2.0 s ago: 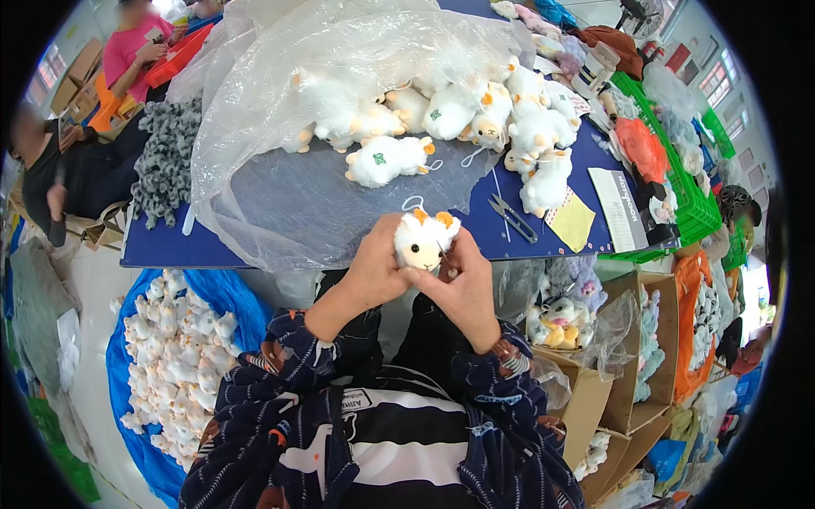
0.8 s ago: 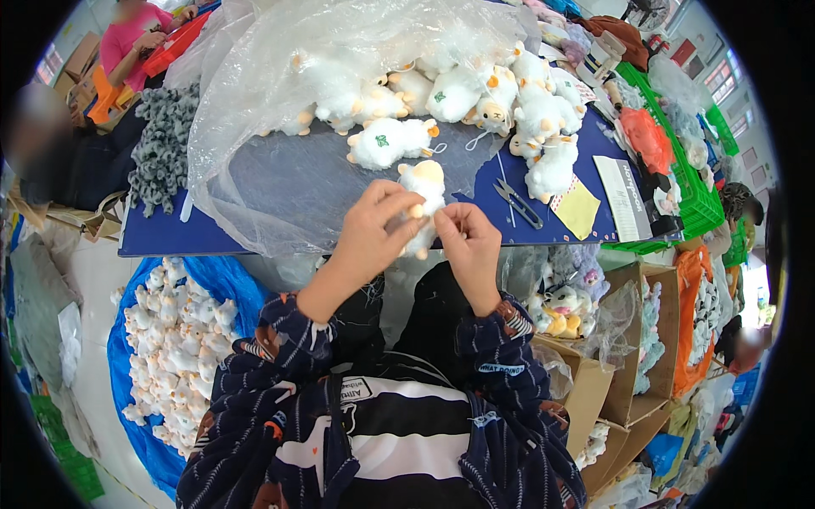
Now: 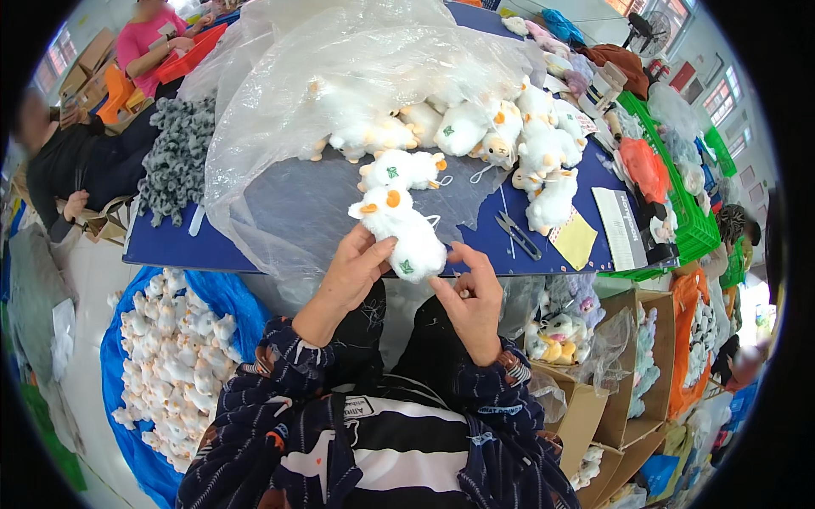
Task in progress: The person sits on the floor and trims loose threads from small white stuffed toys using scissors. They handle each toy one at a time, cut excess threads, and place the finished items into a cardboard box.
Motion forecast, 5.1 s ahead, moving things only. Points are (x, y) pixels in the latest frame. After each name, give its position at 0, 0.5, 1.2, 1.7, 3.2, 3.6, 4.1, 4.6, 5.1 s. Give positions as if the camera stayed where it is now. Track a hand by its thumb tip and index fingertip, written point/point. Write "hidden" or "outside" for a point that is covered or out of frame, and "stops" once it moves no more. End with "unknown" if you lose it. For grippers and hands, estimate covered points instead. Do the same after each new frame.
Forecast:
white plush sheep toy: (400, 233) (388, 242) (102, 300) hidden hidden hidden hidden hidden hidden
white plush sheep toy: (400, 171) (400, 171) (400, 171) (404, 186) (431, 218) (438, 226) (427, 232) stops
metal thread snips: (518, 235) (518, 235) (518, 235) (518, 235) (525, 226) (497, 225) (448, 223) stops
left hand: (391, 239)/(394, 213) (380, 248)/(384, 218) (131, 276)/(118, 251) (390, 211)/(390, 175) (433, 224)/(431, 223) (429, 234)/(429, 226) (417, 224)/(413, 217) (423, 219)/(416, 215) (425, 219)/(418, 215)
right hand: (431, 283)/(450, 250) (444, 251)/(441, 249) (444, 213)/(452, 201) (446, 198)/(445, 197) (536, 240)/(538, 231) (519, 253)/(521, 231) (473, 235)/(465, 216) (471, 237)/(463, 221) (465, 235)/(455, 220)

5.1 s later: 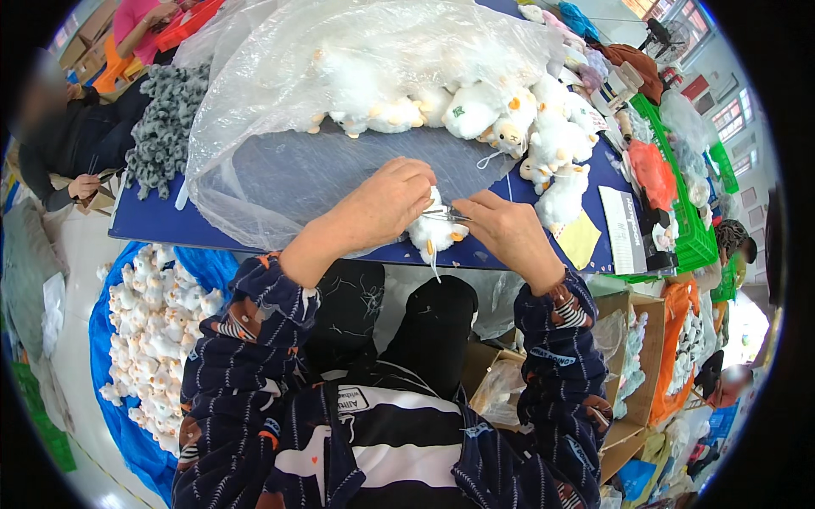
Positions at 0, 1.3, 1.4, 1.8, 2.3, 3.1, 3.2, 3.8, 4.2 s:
white plush sheep toy: (432, 223) (428, 221) (426, 223) (420, 226) (415, 208) (421, 215) (423, 217) (435, 208) (431, 193)
metal thread snips: (447, 215) (504, 229) (504, 229) (504, 229) (504, 229) (504, 229) (504, 229) (504, 229) (496, 223)
left hand: (427, 204)/(420, 199) (418, 256)/(416, 195) (418, 258)/(421, 196) (413, 249)/(415, 198) (422, 231)/(412, 181) (413, 237)/(416, 195) (412, 238)/(418, 199) (430, 222)/(430, 180) (433, 213)/(432, 166)
right hand: (468, 224)/(459, 207) (468, 217)/(459, 224) (468, 220)/(459, 227) (454, 209)/(442, 214) (431, 239)/(445, 222) (412, 264)/(417, 260) (408, 265)/(413, 262) (439, 261)/(433, 251) (499, 239)/(507, 223)

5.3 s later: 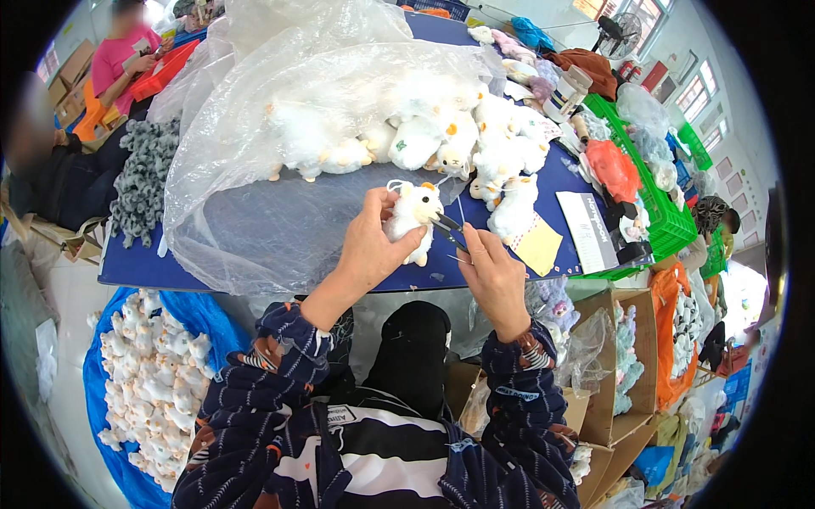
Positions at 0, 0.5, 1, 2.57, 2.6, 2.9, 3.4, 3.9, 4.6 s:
white plush sheep toy: (413, 219) (417, 215) (423, 215) (442, 237) (440, 236) (438, 240) (439, 241) (436, 243) (443, 244)
metal thread snips: (451, 230) (446, 228) (449, 241) (507, 269) (508, 270) (502, 275) (497, 265) (493, 272) (488, 272)
left hand: (421, 230)/(394, 199) (417, 228)/(415, 208) (418, 230)/(412, 220) (465, 251)/(469, 245) (465, 247)/(466, 244) (461, 231)/(452, 229) (467, 232)/(457, 229) (467, 234)/(454, 236) (448, 255)/(456, 243)
right hand: (463, 257)/(466, 226) (459, 255)/(462, 227) (455, 260)/(459, 235) (492, 291)/(502, 273) (491, 292)/(501, 274) (481, 295)/(489, 275) (476, 285)/(480, 265) (481, 296)/(486, 275) (468, 296)/(477, 272)

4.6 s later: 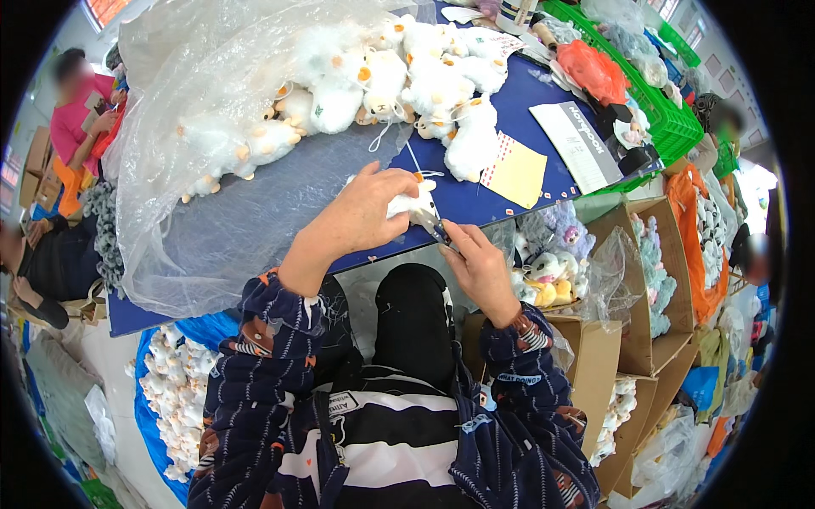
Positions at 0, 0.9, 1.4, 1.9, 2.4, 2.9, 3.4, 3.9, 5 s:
white plush sheep toy: (400, 201) (393, 202) (394, 211) (317, 179) (358, 166) (358, 166) (358, 166) (358, 166) (355, 186)
metal thread snips: (434, 228) (438, 224) (441, 209) (433, 206) stops
yellow sticker sheet: (514, 171) (514, 171) (514, 171) (519, 173) (522, 176) (466, 214) (481, 231) (476, 254) (509, 166)
left hand: (405, 213)/(411, 196) (415, 195)/(412, 193) (397, 231)/(404, 188) (319, 201)/(304, 150) (451, 278)/(459, 264) (447, 240)/(447, 244) (447, 257)/(454, 245) (442, 258)/(455, 255) (359, 211)/(342, 170)
right hand: (445, 251)/(447, 222) (451, 248)/(450, 224) (452, 234)/(455, 209) (522, 221)/(522, 198) (543, 219)/(537, 208) (469, 278)/(465, 260) (460, 256)/(461, 235) (476, 252)/(473, 242) (440, 202)/(440, 200)

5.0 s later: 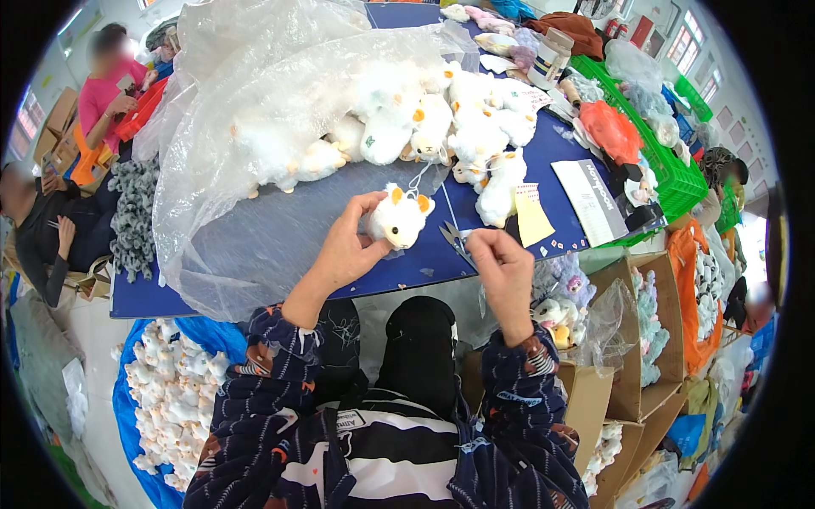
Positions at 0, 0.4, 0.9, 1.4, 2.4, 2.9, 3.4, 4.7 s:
white plush sheep toy: (397, 216) (401, 222) (398, 224) (393, 253) hidden hidden hidden hidden
left hand: (395, 240)/(384, 199) (398, 245)/(392, 202) (395, 248)/(389, 206) (366, 268)/(357, 224) (426, 281)/(437, 274) outside (101, 494)/(119, 507) (360, 269)/(352, 225)
right hand: (472, 241)/(471, 240) (435, 243)/(438, 245) (440, 243)/(440, 224) (420, 295)/(455, 243) (609, 433)/(602, 427) (559, 287)/(548, 284) (459, 185)/(454, 186) (397, 246)/(391, 243)

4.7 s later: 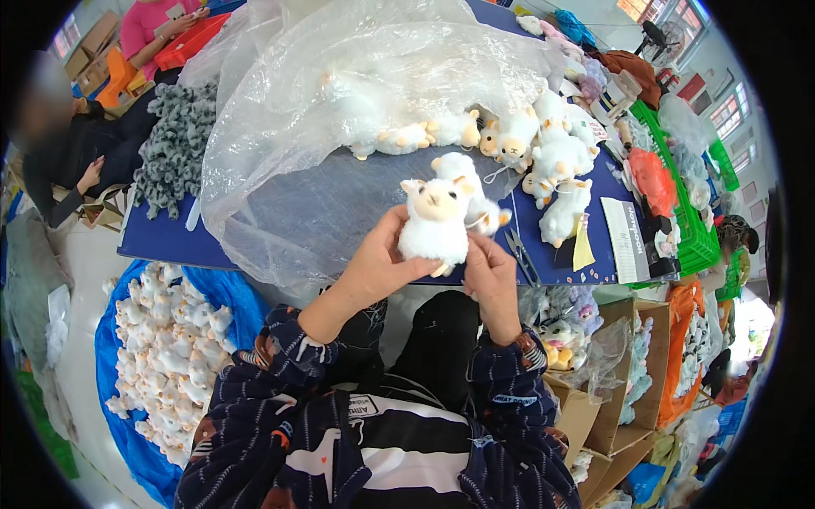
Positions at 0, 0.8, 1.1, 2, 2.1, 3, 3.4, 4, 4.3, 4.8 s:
metal thread snips: (523, 257) (523, 257) (519, 251) (456, 249) (458, 251) (464, 249) (526, 237) (542, 246) stops
white plush sheep toy: (434, 223) (422, 230) (416, 224) (423, 226) (424, 231) (433, 233) (429, 232) (428, 235) (420, 231) (382, 222)
left hand: (432, 257)/(424, 210) (417, 250)/(411, 212) (414, 244)/(408, 205) (425, 246)/(419, 207) (426, 249)/(420, 211) (433, 255)/(427, 219) (422, 255)/(419, 213) (418, 258)/(412, 208) (410, 254)/(407, 203) (355, 233)/(356, 192)
right hand: (465, 242)/(454, 236) (455, 241)/(449, 228) (515, 261)/(527, 247) (455, 273)/(459, 244) (456, 274)/(460, 244) (461, 270)/(465, 246) (527, 250)/(531, 233) (453, 252)/(458, 244) (467, 262)/(463, 240) (409, 225)/(409, 211)

